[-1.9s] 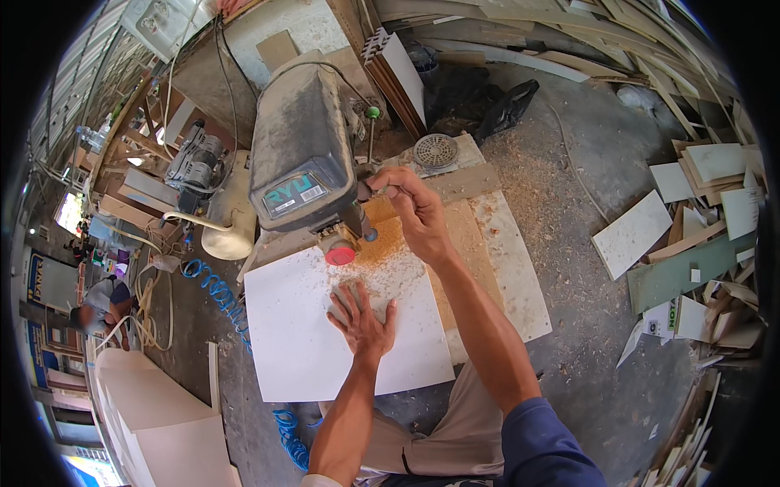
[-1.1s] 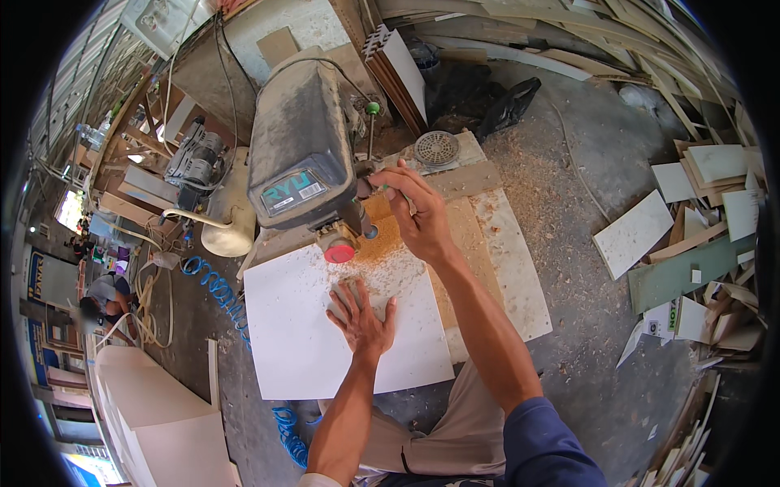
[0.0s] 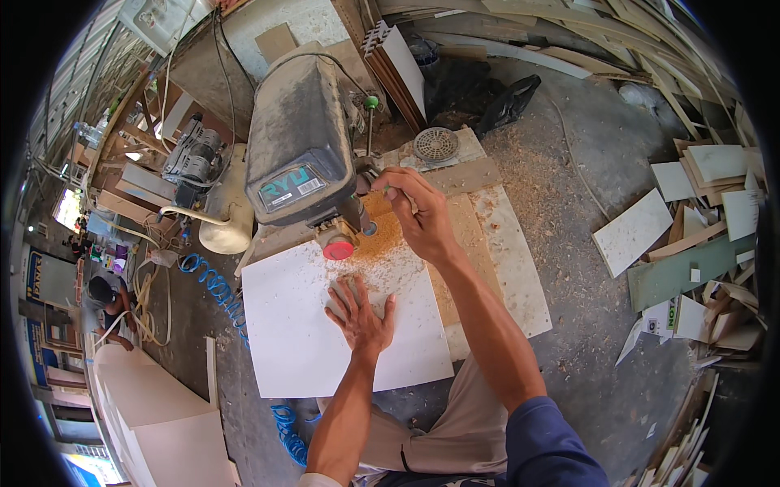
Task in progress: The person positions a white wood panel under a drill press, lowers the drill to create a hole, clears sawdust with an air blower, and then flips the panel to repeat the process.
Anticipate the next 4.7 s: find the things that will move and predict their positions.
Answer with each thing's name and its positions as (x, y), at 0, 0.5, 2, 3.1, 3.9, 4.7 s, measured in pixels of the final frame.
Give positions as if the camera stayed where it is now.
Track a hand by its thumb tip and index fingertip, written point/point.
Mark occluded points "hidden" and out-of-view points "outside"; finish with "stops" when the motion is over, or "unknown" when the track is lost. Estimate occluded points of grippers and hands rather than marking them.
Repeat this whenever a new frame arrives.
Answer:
right hand: (399, 195)/(381, 185) (400, 195)/(382, 188) (403, 199)/(384, 194) (404, 204)/(386, 196) stops

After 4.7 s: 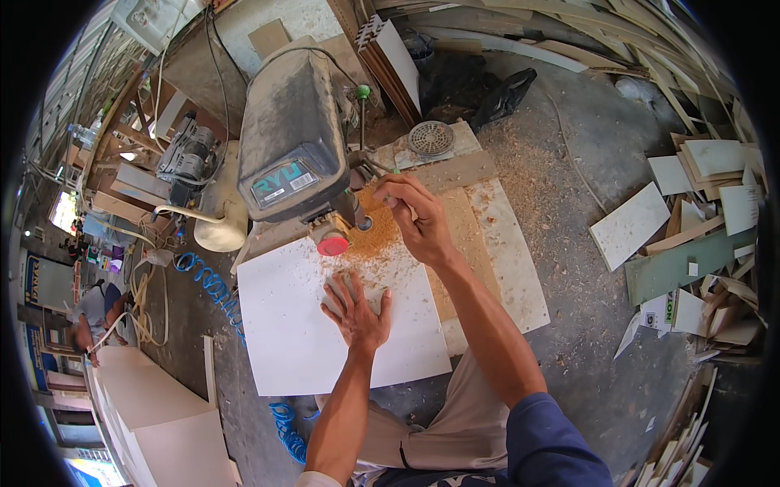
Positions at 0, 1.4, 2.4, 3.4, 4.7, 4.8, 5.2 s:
right hand: (400, 203)/(382, 196) (401, 206)/(384, 200) (356, 104)/(349, 99) (391, 202)/(383, 195) stops

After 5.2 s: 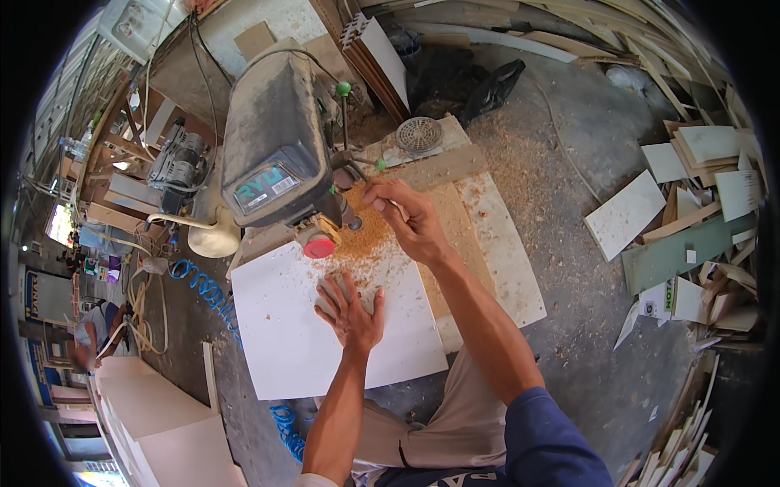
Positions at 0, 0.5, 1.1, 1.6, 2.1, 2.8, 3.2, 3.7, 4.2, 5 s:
drill press feed handle with green knobs: (347, 159) (350, 169) (387, 148) (372, 155) (389, 142) (388, 145) (399, 149) (382, 149) (369, 150) (362, 150)
blue air blow gun on a coiled hose: hidden hidden (316, 423) (316, 423) (316, 423) (327, 420) (250, 420) (228, 342) (262, 297) (306, 268)
right hand: (378, 203)/(371, 199) (363, 157)/(357, 151) (374, 108)/(373, 101) (385, 190)/(378, 186) (398, 174)/(394, 161) (391, 172)/(392, 158) (404, 169)/(404, 161) (383, 169)/(384, 162) (375, 171)/(374, 169) (372, 172)/(371, 172)

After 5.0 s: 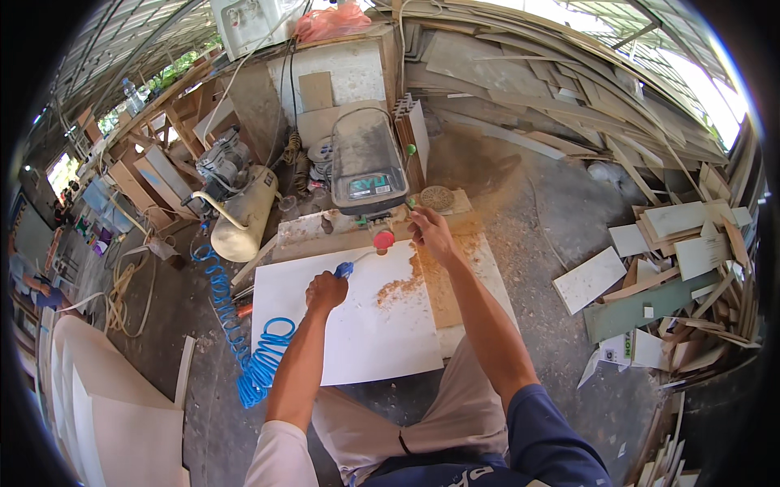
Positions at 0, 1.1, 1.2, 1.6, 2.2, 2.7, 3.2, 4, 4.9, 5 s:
blue air blow gun on a coiled hose: (342, 272) (298, 360) (331, 364) (414, 316) (423, 283) (431, 282) (440, 285) (264, 448) (311, 442) (311, 442)
left hand: (338, 282)/(331, 288) (293, 373)/(291, 378) (326, 374)/(316, 372) (408, 323)/(401, 322) (420, 295)/(413, 292) (429, 296)/(418, 296) (441, 297)/(428, 298) (271, 454)/(262, 448) (255, 347)/(260, 352) (257, 345)/(259, 354)

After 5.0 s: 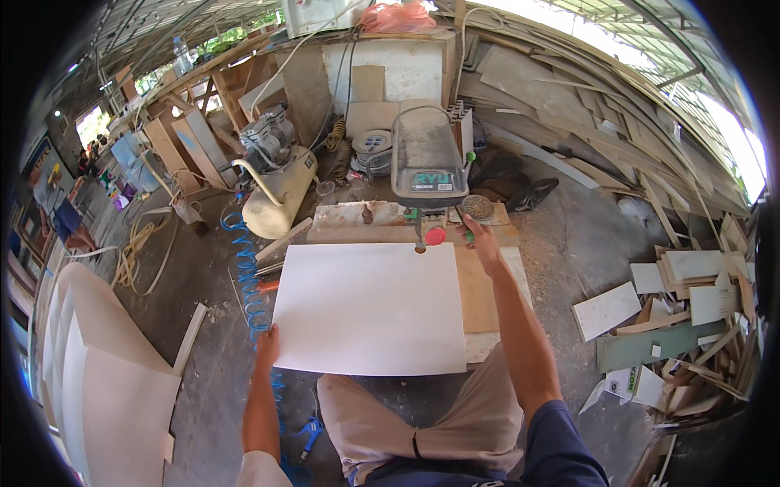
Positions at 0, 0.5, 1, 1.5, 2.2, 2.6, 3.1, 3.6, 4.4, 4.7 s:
white wood panel: (372, 306) (398, 319) (453, 316) (472, 309) (472, 303) stops
drill press feed handle with green knobs: (463, 202) (466, 204) (470, 202) (472, 202) (473, 205) (476, 205) (473, 211) stops
left hand: (276, 324)/(275, 333) (305, 347)/(307, 363) (369, 345)/(359, 354) (398, 342)/(385, 345) (427, 384)/(432, 333) (429, 382)/(433, 331) (431, 382)/(431, 332) (433, 382)/(431, 334) (429, 381)/(424, 338) (429, 382)/(422, 341)
right hand: (468, 214)/(457, 228) (470, 214)/(461, 227) (473, 217)/(463, 224) (477, 216)/(465, 223) (479, 221)/(466, 226) (485, 220)/(470, 221) (488, 221)/(472, 222) stops

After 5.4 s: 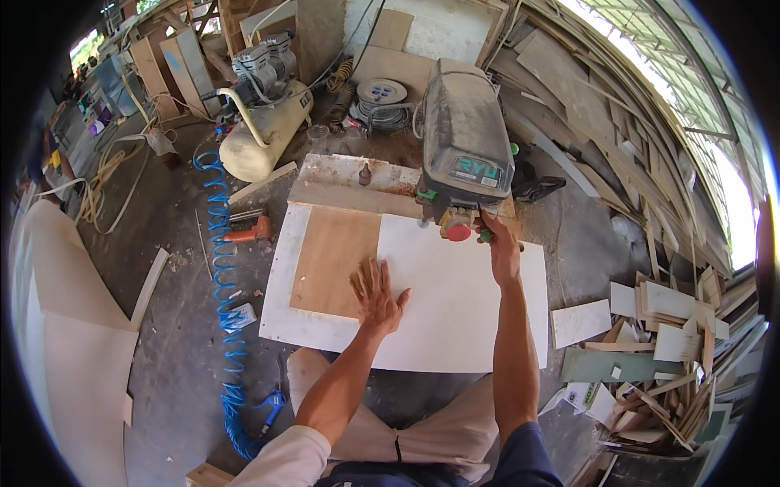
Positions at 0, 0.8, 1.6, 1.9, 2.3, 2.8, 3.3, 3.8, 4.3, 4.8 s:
drill press feed handle with green knobs: (490, 202) (490, 197) (488, 187) (485, 186) (485, 187) (484, 183) (487, 184) (484, 183) (472, 178) (478, 181)
right hand: (499, 220)/(478, 212) (499, 196)/(478, 194) (515, 150)/(501, 146) (507, 152)/(494, 152) (503, 156)/(491, 156) (503, 155)/(490, 154) (507, 159)/(492, 157) (503, 156)/(489, 155) (492, 130)/(483, 138) (497, 151)/(483, 155)

